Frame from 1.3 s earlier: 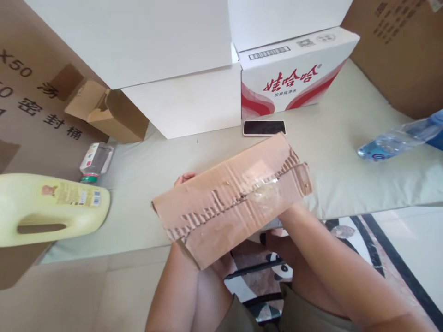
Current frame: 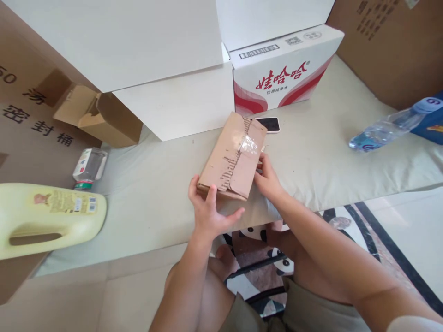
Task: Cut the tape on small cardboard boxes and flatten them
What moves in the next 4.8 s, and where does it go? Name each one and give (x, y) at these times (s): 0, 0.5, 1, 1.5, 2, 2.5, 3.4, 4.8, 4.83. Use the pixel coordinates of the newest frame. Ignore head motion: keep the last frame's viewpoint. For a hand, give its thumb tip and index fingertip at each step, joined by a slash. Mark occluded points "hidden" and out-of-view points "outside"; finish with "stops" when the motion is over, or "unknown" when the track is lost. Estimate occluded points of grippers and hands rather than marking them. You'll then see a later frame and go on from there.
small taped cardboard box with torn flaps: (234, 157) (211, 145) (195, 179) (201, 180) (229, 183) (257, 182) (234, 183) (243, 163) (243, 163)
white utility knife: hidden (254, 157) (260, 153) (263, 152) (291, 141) (305, 176) hidden hidden hidden
left hand: (239, 206)/(213, 187) (219, 180)/(180, 168) (175, 204)/(148, 183) (163, 201)/(154, 191) (193, 197)/(190, 184) (219, 195)/(218, 182) (183, 192)/(179, 187) (213, 190)/(200, 167) (211, 191)/(198, 168)
right hand: (246, 171)/(247, 159) (246, 179)/(245, 181) (259, 173)/(253, 165) (270, 168)/(264, 157) (301, 168)/(298, 151) (326, 179)/(325, 174) (289, 170)/(280, 164) (277, 187)/(271, 168) (278, 186)/(271, 167)

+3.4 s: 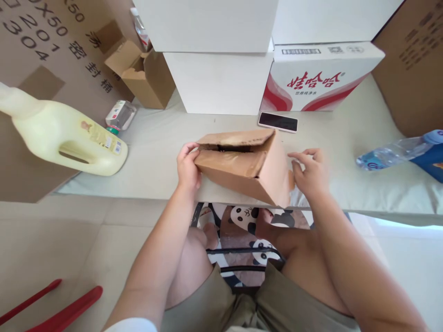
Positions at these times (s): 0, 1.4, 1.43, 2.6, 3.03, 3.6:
small taped cardboard box with torn flaps: (241, 164) (257, 147) (257, 146) (242, 173) (227, 148) hidden
left hand: (200, 153)/(197, 149) (226, 158)/(218, 138) (224, 157)/(217, 138) unknown
right hand: (294, 163)/(288, 156) (280, 171)/(279, 155) (281, 171)/(280, 155) (291, 165)/(287, 172) (284, 161)/(279, 165) unknown

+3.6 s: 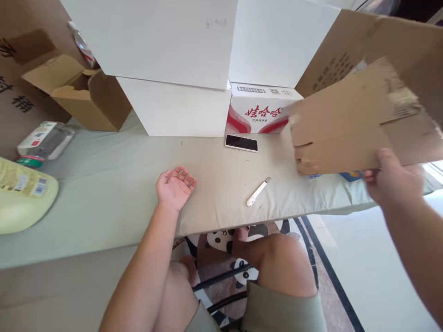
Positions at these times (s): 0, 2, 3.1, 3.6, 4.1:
small brown cardboard box: (87, 95) (119, 156) (206, 176) (214, 163) (223, 164)
left hand: (172, 170)/(179, 170) (62, 208)/(68, 202) unknown

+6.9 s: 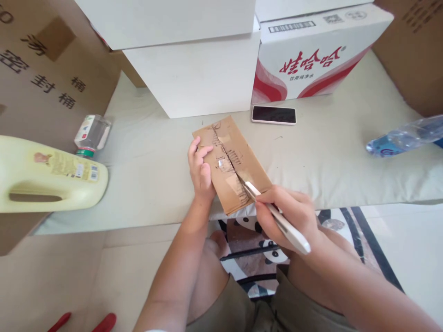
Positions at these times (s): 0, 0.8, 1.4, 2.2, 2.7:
small brown cardboard box: (230, 164) (227, 163) (225, 162) (235, 175) (274, 261)
white utility knife: (277, 217) (278, 166) (268, 163) stops
right hand: (262, 204)/(263, 214) (271, 165)/(266, 156) (274, 173)/(261, 158) (284, 208)/(272, 176) outside/(342, 310)

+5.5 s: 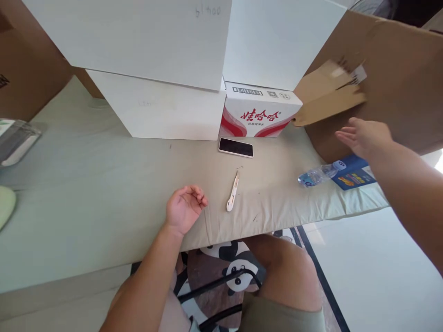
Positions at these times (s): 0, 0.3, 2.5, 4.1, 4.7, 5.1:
small taped cardboard box: (89, 83) (89, 83) (89, 83) (86, 77) (179, 196) (176, 203)
left hand: (191, 187)/(195, 194) (172, 190)/(171, 200) (89, 210)/(98, 186) (33, 248)/(77, 269) (58, 235)/(69, 219) (143, 201)/(128, 191)
right hand: (341, 119)/(352, 123) (261, 143)/(267, 143) (93, 214)/(107, 199) (79, 80)/(89, 71) (193, 201)/(205, 184) (219, 198)/(216, 189)

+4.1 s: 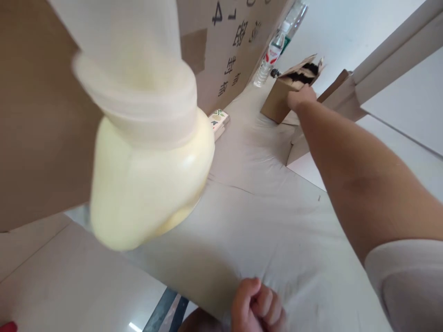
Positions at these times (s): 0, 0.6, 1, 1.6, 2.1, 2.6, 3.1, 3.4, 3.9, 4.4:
small taped cardboard box: (291, 90) (397, 318) outside hidden outside outside hidden hidden hidden hidden
white utility knife: (405, 319) (405, 319) (405, 319) (405, 319) (405, 319) (405, 319) (405, 319) (405, 319) outside hidden
left hand: (257, 275)/(250, 309) (313, 303)/(289, 260) (419, 329)/(352, 265) unknown
right hand: (290, 92)/(297, 86) outside outside outside outside unknown

